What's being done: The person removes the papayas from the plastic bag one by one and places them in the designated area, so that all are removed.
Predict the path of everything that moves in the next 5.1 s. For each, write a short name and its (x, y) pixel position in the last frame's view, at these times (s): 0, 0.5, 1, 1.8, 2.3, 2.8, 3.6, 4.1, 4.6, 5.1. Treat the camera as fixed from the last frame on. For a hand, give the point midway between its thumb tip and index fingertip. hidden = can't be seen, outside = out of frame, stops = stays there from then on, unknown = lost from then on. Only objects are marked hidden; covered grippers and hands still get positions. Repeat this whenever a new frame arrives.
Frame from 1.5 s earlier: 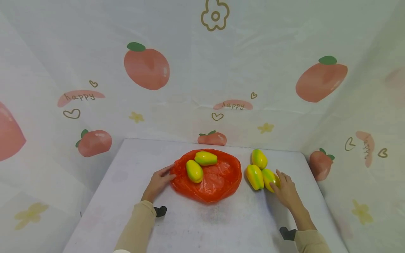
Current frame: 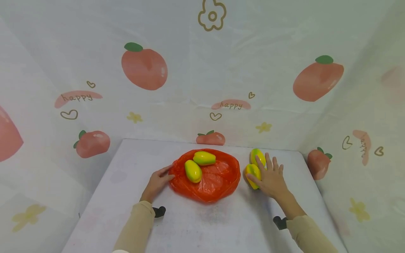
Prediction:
right hand: (251, 167) (241, 166) (230, 167) unknown

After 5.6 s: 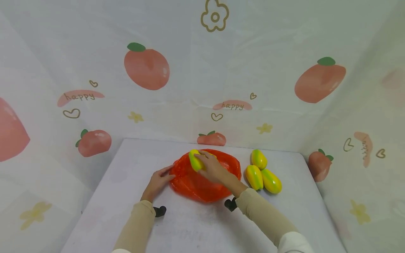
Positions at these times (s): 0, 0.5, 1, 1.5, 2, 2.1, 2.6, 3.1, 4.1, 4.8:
yellow-green papaya: (197, 160) (208, 155) (221, 156) (236, 155) (249, 155) (252, 155) (264, 158) (275, 161) (275, 164) (275, 166)
right hand: (193, 164) (205, 158) (218, 159) (233, 158) (248, 158) (251, 158) (264, 160) (275, 163) stops

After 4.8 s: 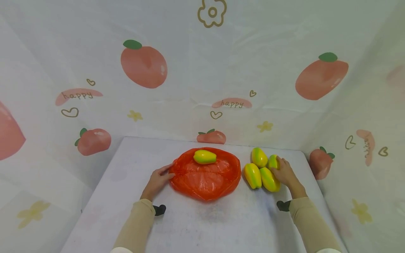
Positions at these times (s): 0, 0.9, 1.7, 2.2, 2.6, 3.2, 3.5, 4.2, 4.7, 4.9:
right hand: (275, 164) (271, 157) (254, 156) (243, 156) (231, 159) (214, 164) unknown

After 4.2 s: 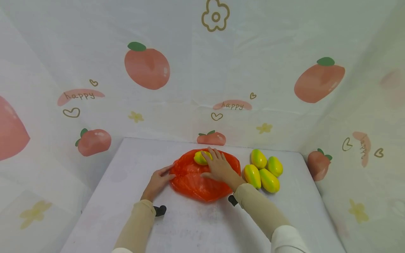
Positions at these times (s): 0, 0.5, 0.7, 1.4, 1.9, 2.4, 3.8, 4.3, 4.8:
yellow-green papaya: (204, 158) (204, 158) (203, 158) (203, 162) (202, 163) (199, 159) (217, 153) (228, 155) (239, 155)
right hand: (199, 164) (196, 161) (195, 162) (197, 164) (197, 164) (195, 160) (213, 151) (225, 153) (236, 153)

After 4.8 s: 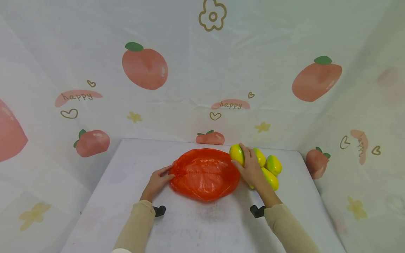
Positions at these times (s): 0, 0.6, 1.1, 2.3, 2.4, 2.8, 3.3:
yellow-green papaya: (237, 155) (250, 156) (264, 162) (288, 179) (287, 179) (287, 182) (286, 182)
right hand: (235, 152) (249, 155) (264, 161) (290, 179) (290, 180) (289, 183) (288, 182)

